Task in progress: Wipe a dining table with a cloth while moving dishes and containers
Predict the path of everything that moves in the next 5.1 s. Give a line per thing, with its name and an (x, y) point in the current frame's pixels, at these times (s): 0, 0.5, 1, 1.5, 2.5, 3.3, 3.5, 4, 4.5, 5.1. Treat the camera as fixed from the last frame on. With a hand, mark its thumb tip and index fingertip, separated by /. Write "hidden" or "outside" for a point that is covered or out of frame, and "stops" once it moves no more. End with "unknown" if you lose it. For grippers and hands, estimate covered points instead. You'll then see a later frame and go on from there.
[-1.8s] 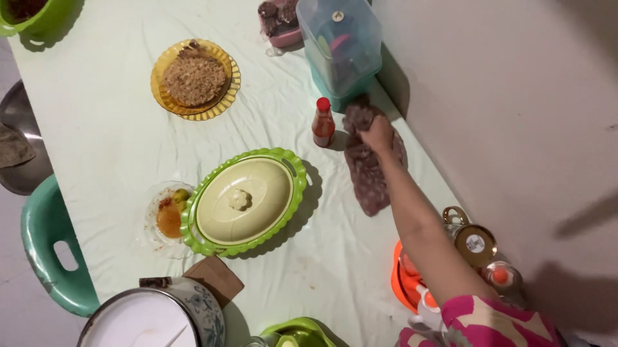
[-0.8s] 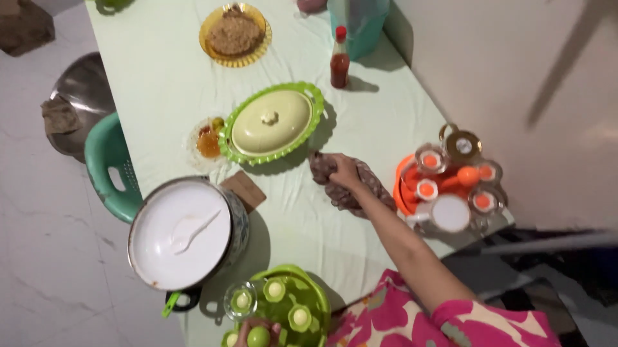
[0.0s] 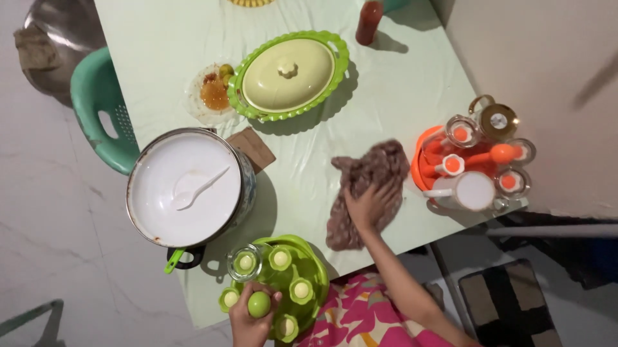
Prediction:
brown dotted cloth: (367, 193) (329, 154) (305, 205) (276, 278) (309, 219) (319, 235) (294, 226) (306, 282) (321, 245) (193, 316)
green cup rack: (275, 287) (274, 295) (261, 326) outside outside outside outside outside outside outside
left hand: (281, 295)/(268, 299) (280, 302)/(269, 310) (265, 334)/(255, 342) outside outside outside outside outside outside outside
right hand: (344, 186)/(381, 173) (309, 153)/(324, 128) (297, 223)/(291, 197) (283, 299)/(261, 280) (300, 224)/(292, 203) (320, 226)/(317, 205) (270, 227)/(274, 187) (301, 293)/(294, 263) (310, 235)/(328, 209) (185, 340)/(181, 307)

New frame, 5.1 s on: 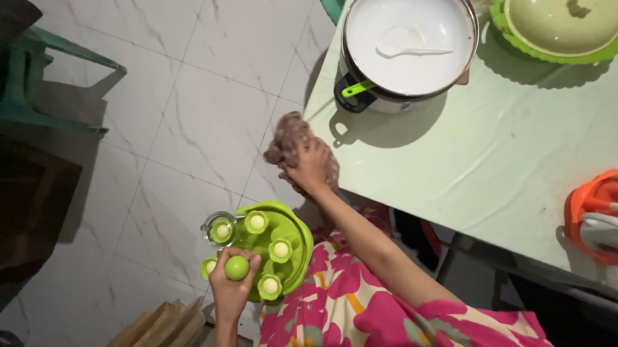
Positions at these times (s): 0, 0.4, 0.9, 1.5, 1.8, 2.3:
brown dotted cloth: (299, 152) (343, 184) (470, 240) (510, 280) (515, 273) (527, 266)
green cup rack: (261, 251) (285, 239) (341, 218) (513, 201) outside outside
left hand: (258, 257)/(247, 261) (280, 245)/(269, 247) (338, 222)/(327, 219) (518, 194)/(514, 181) outside outside
right hand: (279, 165)/(297, 138) (336, 194)/(331, 175) (456, 245)/(477, 235) (519, 278)/(539, 287) (518, 256)/(541, 256) (517, 258)/(550, 251)

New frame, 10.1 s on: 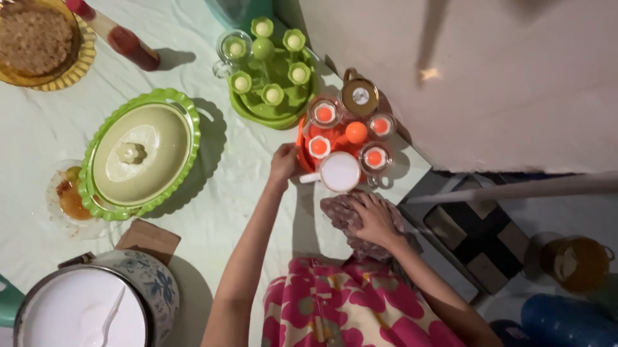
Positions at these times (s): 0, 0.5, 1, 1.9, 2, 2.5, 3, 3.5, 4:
brown dotted cloth: (365, 224) (379, 216) (309, 254) (283, 208) (268, 233) (195, 336) outside outside (113, 320)
left hand: (294, 145)/(295, 142) (285, 169)/(286, 162) (243, 324)/(245, 307) outside outside outside outside outside (23, 324)/(37, 318)
right hand: (349, 228)/(347, 202) (366, 215)/(373, 194) (280, 285)/(276, 262) (237, 263)/(250, 236) (206, 320)/(225, 295) outside outside outside outside

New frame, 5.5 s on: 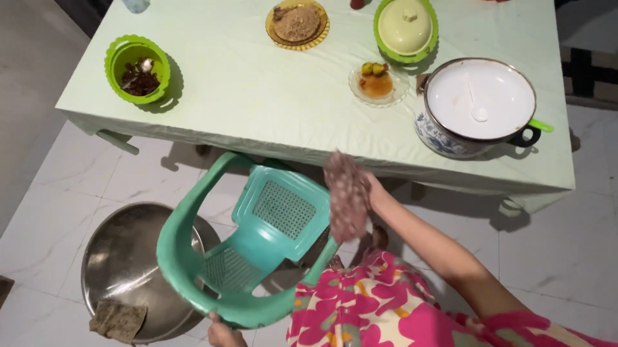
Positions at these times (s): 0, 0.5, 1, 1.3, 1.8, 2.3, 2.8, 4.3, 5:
brown dotted cloth: (346, 196) (272, 119) stops
teal plastic chair: (246, 241) (270, 205) stops
floral pot with white top and spoon: (478, 103) (478, 103) (478, 103) (463, 106) (474, 97) (515, 112) (541, 115) (544, 145) (566, 136)
brown cardboard piece: (422, 83) (422, 83) (422, 83) (422, 83) (422, 83) (422, 83) (422, 83) (464, 95) (470, 116)
left hand: (221, 320)/(212, 313) (251, 250)/(235, 247) (399, 103)/(394, 104) (410, 80)/(408, 85) (416, 73)/(413, 89) (447, 93)/(444, 106) (465, 99)/(469, 112) (439, 118)/(434, 117) (438, 138)/(437, 137)
right hand: (340, 152)/(333, 151) (382, 135)/(376, 125) (538, 126)/(548, 122) (529, 125)/(520, 125) (540, 104)/(525, 108) (585, 119)/(577, 122) (613, 112)/(603, 122) (584, 167)/(583, 158) (605, 125)/(609, 122)

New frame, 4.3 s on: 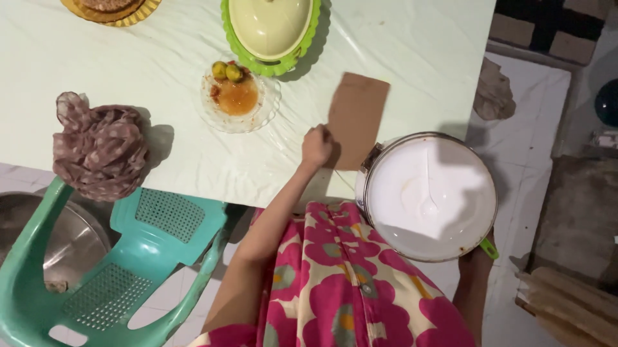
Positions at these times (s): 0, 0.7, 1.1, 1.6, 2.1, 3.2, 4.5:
floral pot with white top and spoon: (430, 198) (454, 191) (456, 191) (449, 187) (429, 170) (386, 156) (328, 144)
brown cardboard piece: (355, 121) (350, 162) (367, 155) (353, 128) (353, 128) hidden hidden
left hand: (330, 139)/(327, 136) (322, 172)/(322, 168) (338, 162)/(337, 153) (394, 150)/(384, 165) (357, 143)/(351, 162) (302, 163)/(308, 169) (133, 146)/(132, 131)
right hand: (458, 234)/(462, 220) (496, 186)/(501, 183) (509, 178)/(512, 181) (512, 168)/(513, 178) (507, 146)/(492, 143) (459, 126)/(453, 125) (284, 167)/(297, 157)

